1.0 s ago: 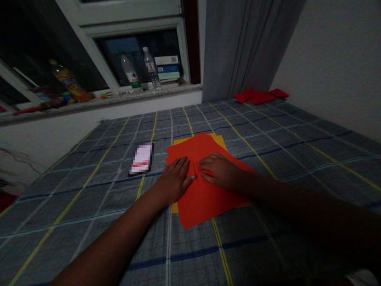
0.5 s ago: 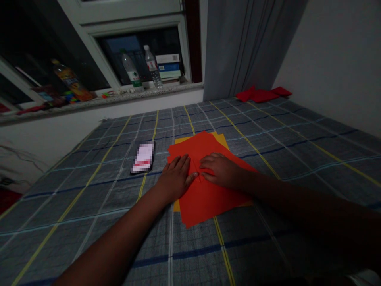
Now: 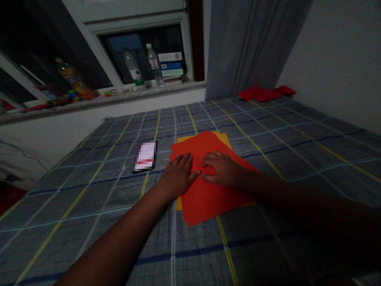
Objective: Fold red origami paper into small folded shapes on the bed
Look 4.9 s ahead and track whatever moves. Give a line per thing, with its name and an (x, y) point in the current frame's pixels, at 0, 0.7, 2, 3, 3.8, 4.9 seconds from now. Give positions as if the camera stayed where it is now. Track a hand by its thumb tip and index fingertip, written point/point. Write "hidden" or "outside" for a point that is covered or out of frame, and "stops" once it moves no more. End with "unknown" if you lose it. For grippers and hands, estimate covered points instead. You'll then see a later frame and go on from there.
left hand: (199, 172)/(193, 157) (198, 179)/(198, 166) (199, 179)/(201, 167) (202, 180)/(200, 164) (201, 181)/(200, 164) (173, 161)/(177, 158)

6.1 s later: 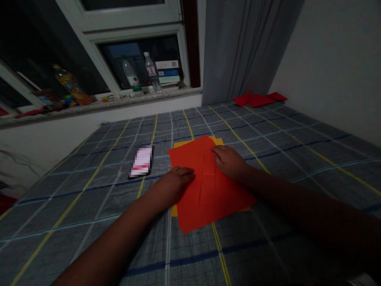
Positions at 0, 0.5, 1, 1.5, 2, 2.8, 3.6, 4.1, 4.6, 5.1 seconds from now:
red origami paper: (205, 175) (201, 179) (201, 180) (200, 179) (196, 175) (193, 172) (196, 172) (194, 172) (195, 172) (199, 172)
left hand: (184, 184)/(197, 178) (200, 206)/(200, 180) (197, 207)/(200, 187) (191, 194)/(198, 189) (188, 181)/(193, 175) (186, 174)/(191, 168) (198, 188)/(196, 173) (182, 183)/(173, 180) (197, 187)/(196, 175) (195, 185)/(194, 175)
right hand: (215, 155)/(209, 150) (211, 197)/(200, 179) (210, 193)/(201, 181) (210, 186)/(203, 182) (203, 178)/(198, 173) (204, 184)/(197, 172) (203, 183)/(197, 167) (203, 183)/(197, 167) (204, 180)/(195, 170) (210, 174)/(208, 173)

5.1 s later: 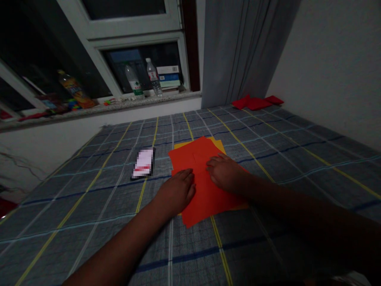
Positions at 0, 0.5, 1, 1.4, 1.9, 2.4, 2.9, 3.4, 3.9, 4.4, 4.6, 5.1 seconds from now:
left hand: (196, 186)/(195, 175) (196, 185)/(195, 175) (197, 184)/(195, 174) (196, 181)/(196, 171) (192, 177)/(192, 157) (183, 179)/(186, 176) (198, 192)/(198, 180) (186, 175)/(188, 175) (199, 186)/(202, 172) (201, 186)/(200, 170) (202, 188)/(200, 169) (204, 193)/(202, 172)
right hand: (210, 175)/(208, 174) (222, 158)/(225, 161) (219, 159)/(219, 152) (220, 156)/(215, 149) (203, 184)/(198, 184) (209, 178)/(199, 174) (210, 180)/(208, 180) (211, 164)/(210, 164) (209, 165)/(210, 165) (207, 186)/(201, 169) (207, 187)/(200, 169) (209, 184)/(201, 168)

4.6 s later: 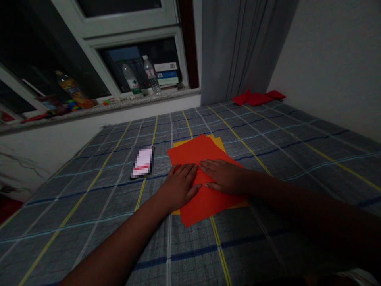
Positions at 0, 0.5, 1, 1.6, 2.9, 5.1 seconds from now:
left hand: (201, 187)/(199, 168) (203, 191)/(201, 171) (200, 187)/(198, 169) (193, 176)/(196, 166) (192, 176)/(194, 171) (179, 187)/(177, 191)
right hand: (206, 186)/(199, 167) (208, 183)/(200, 167) (209, 187)/(201, 169) (206, 192)/(196, 174) (218, 180)/(215, 167) (210, 184)/(204, 170)

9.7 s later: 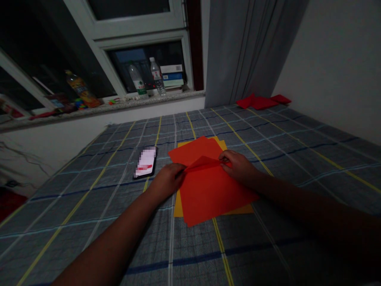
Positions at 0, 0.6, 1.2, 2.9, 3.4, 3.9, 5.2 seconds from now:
red origami paper: (202, 163) (202, 164) (202, 167) (203, 165) (204, 166) (204, 164) (205, 171)
left hand: (184, 173)/(189, 171) (184, 170)/(189, 169) (188, 179)/(189, 173) (183, 177)/(186, 174) (187, 179)/(192, 178) (187, 180)/(192, 178) unknown
right hand: (224, 164)/(219, 161) (224, 162)/(220, 163) (222, 172)/(219, 171) unknown

